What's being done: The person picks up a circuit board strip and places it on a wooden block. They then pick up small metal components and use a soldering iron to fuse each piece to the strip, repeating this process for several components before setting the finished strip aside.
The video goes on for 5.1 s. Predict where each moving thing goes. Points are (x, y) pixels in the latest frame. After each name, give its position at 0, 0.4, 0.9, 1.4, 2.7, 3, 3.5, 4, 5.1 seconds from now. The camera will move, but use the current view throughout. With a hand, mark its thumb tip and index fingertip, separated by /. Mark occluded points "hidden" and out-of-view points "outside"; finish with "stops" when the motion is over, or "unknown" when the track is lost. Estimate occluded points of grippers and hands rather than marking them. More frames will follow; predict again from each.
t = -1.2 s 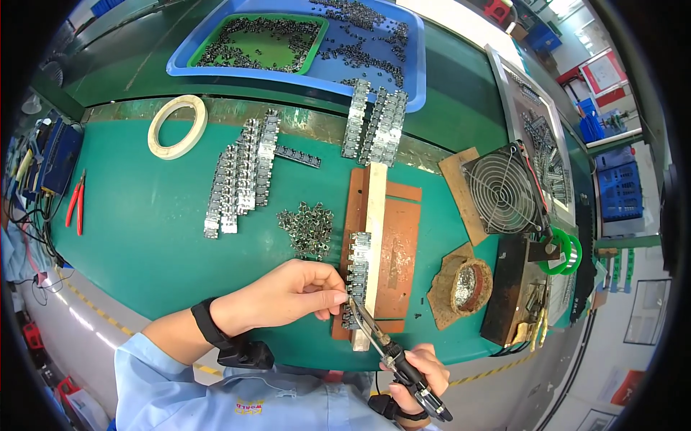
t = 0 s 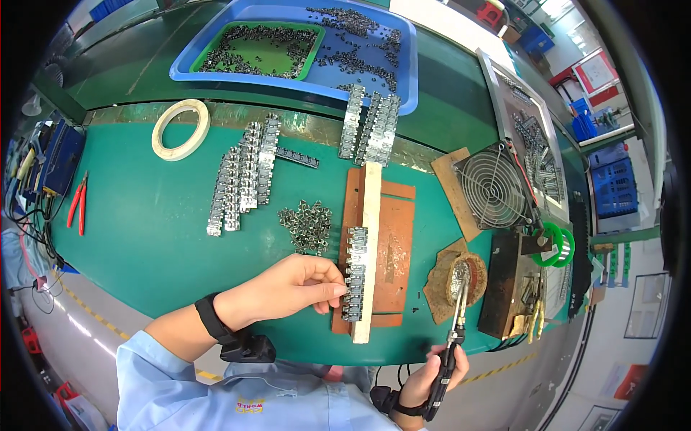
black soldering iron: (451, 345) (422, 333) (417, 334) (417, 334) (440, 337) (440, 333) (440, 333) (439, 332) (402, 315)
circuit board strip with soldered metal components: (354, 274) (355, 273) (371, 273) (404, 272) (427, 261) (193, 234) (123, 216) stops
dark circuit board strip: (217, 197) (217, 197) (217, 197) (217, 197) (217, 197) (217, 197) (217, 197) (206, 202) (348, 332)
left hand: (344, 291)/(343, 297) (344, 289)/(343, 297) (359, 327)/(363, 300) (357, 322)/(359, 309) (399, 310)/(410, 296) (218, 279)/(205, 266) (190, 247)/(177, 222) (213, 214)/(205, 194) (344, 335)/(362, 324)
right hand: (433, 357)/(454, 346) (400, 344)/(423, 332) (398, 339)/(418, 331) (397, 337)/(418, 331) (421, 335)/(444, 328) (425, 335)/(448, 326) (424, 332)/(446, 323) (420, 335)/(442, 328) (360, 334)/(388, 327)

